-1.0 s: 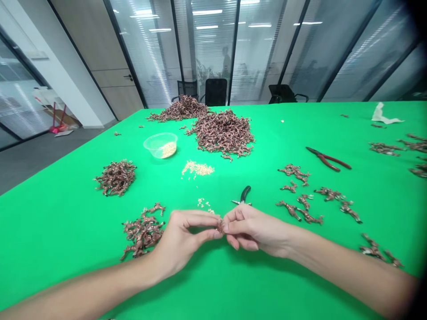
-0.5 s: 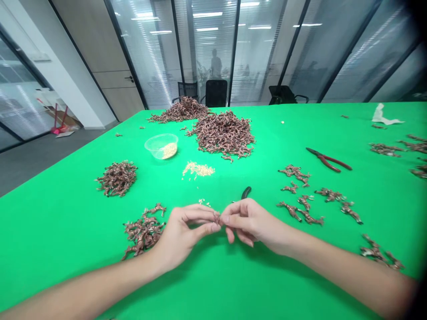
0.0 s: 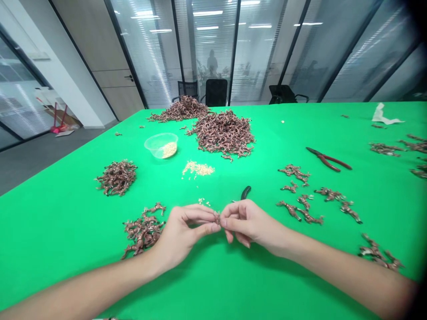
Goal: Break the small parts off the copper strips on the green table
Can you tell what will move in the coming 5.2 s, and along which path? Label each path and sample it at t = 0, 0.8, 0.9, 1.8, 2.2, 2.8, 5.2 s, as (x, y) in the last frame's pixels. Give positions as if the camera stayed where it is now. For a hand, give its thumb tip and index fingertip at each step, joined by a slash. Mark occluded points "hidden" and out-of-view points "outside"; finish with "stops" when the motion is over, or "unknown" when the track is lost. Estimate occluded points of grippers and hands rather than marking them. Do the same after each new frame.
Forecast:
left hand: (222, 228)/(221, 224) (215, 219)/(218, 229) (215, 219)/(219, 229) (214, 226)/(220, 226) (212, 225)/(220, 226) (213, 226)/(219, 227) (216, 227)/(225, 219)

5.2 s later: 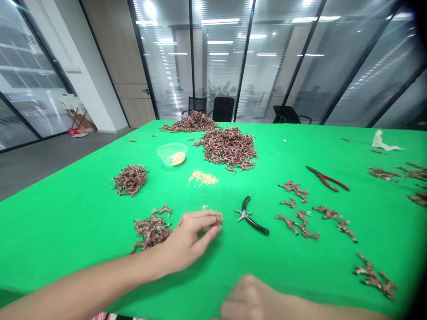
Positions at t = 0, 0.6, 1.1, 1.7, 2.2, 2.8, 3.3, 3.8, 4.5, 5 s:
small copper-colored piece: (218, 220) (222, 224) (220, 227) (219, 220) (224, 223) (224, 229) (223, 227) (223, 229) stops
left hand: (219, 230)/(227, 224) (225, 232)/(232, 230) (227, 240)/(224, 235) (219, 227)/(221, 222) (220, 232)/(228, 225) (218, 236)/(226, 235) (220, 238)/(222, 240) (222, 235)/(222, 240) (219, 245)/(228, 237) (225, 251)/(224, 240)

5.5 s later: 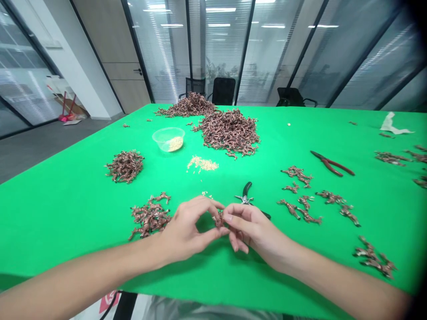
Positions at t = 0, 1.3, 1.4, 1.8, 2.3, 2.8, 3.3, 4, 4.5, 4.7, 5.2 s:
left hand: (226, 231)/(219, 226) (226, 229)/(228, 217) (226, 229)/(228, 220) (227, 230)/(229, 221) (229, 236)/(228, 232) (228, 237)/(226, 234) (228, 239)/(229, 234) (227, 233)/(228, 227) (226, 236)/(225, 227) (226, 239)/(226, 229) (227, 235)/(228, 226)
right hand: (221, 216)/(224, 227) (232, 217)/(228, 219) (232, 217)/(228, 220) (231, 218)/(227, 221) (231, 223)/(227, 227) (227, 222)/(227, 227) (225, 222)/(227, 226) (229, 223)/(225, 226) (227, 224)/(230, 233) (223, 232)/(230, 240) (226, 218)/(230, 228)

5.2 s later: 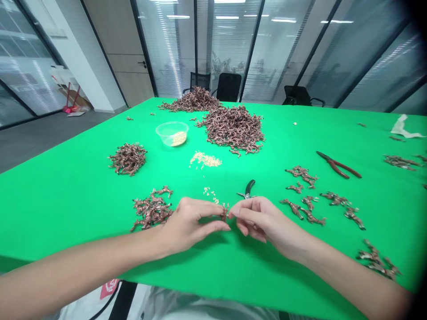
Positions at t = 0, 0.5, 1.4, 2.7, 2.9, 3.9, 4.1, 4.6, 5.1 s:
left hand: (230, 231)/(230, 222) (230, 228)/(229, 220) (229, 227)/(228, 220) (229, 229)/(227, 223) (228, 228)/(227, 219) (231, 225)/(229, 220) (231, 223)/(229, 219) (230, 222)/(228, 219) (229, 233)/(228, 224)
right hand: (229, 214)/(232, 224) (232, 216)/(229, 216) (229, 215)/(232, 223) (227, 217)/(230, 225) (224, 220)/(231, 227) (231, 217)/(228, 215) (231, 215)/(227, 214) (228, 213)/(227, 217) (225, 219)/(232, 229)

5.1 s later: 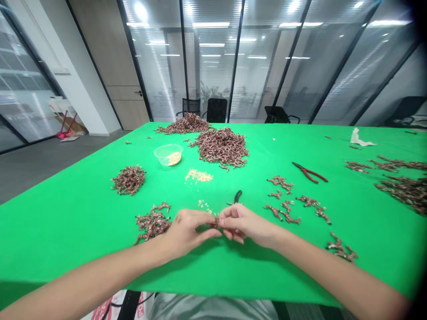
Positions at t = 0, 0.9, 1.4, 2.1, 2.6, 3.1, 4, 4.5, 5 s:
left hand: (221, 236)/(220, 230) (220, 227)/(221, 225) (218, 231)/(218, 227) (219, 228)/(218, 227) (217, 230)/(218, 227) (219, 229)/(218, 227) (219, 230)/(218, 226) (215, 231)/(223, 227) (218, 229)/(219, 221)
right hand: (216, 224)/(223, 233) (220, 219)/(217, 220) (214, 221)/(221, 230) (220, 219)/(216, 220) (217, 223)/(219, 228) (218, 218)/(221, 223) (217, 221)/(219, 228) (216, 229)/(223, 238) (216, 219)/(220, 229)

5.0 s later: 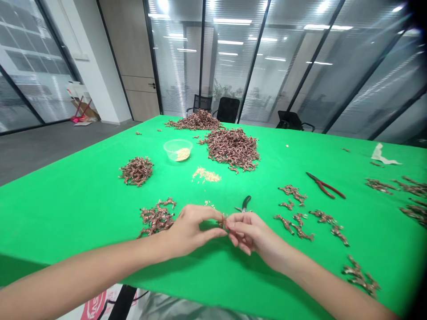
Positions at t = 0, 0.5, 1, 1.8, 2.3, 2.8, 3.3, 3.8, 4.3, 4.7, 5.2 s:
small copper-colored piece: (224, 224) (216, 226) (206, 204) (207, 205) (213, 218) (212, 213) (217, 219) (215, 221) (215, 221) (216, 221) (209, 206)
left hand: (227, 235)/(227, 226) (224, 233)/(219, 227) (220, 210)/(216, 208) (218, 206)/(214, 204) (220, 219)/(219, 214) (221, 219)/(219, 213) (224, 220)/(222, 215) (217, 225)/(221, 222) (217, 224)/(221, 223) (224, 225)/(222, 224) (218, 211)/(215, 206)
right hand: (225, 224)/(227, 234) (224, 224)/(226, 229) (224, 235)/(216, 229) (209, 319)/(206, 274) (209, 307)/(214, 310) (223, 242)/(224, 249) (221, 218)/(221, 223) (220, 222)/(220, 226) (222, 224)/(220, 230) (223, 223)/(221, 230) (220, 251)/(216, 248)

